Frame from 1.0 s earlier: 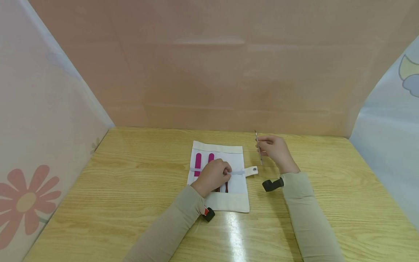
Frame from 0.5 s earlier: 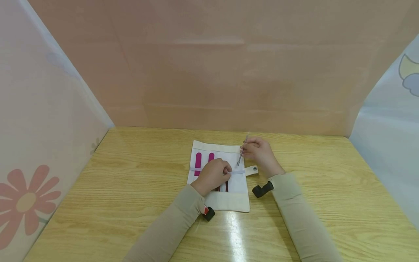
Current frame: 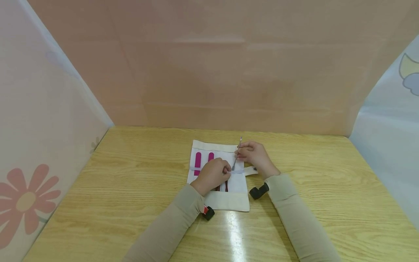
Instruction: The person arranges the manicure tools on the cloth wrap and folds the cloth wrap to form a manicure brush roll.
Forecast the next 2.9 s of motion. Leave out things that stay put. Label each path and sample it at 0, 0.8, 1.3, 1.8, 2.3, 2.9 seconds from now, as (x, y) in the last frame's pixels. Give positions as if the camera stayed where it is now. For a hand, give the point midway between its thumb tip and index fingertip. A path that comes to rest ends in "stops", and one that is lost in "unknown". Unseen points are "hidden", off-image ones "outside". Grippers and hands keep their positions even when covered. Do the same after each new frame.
thin metal cuticle pusher: (237, 154) (235, 159) (234, 165) (234, 166) (234, 174) hidden
right hand: (243, 149) (238, 152) (237, 155) (238, 152) (237, 159) unknown

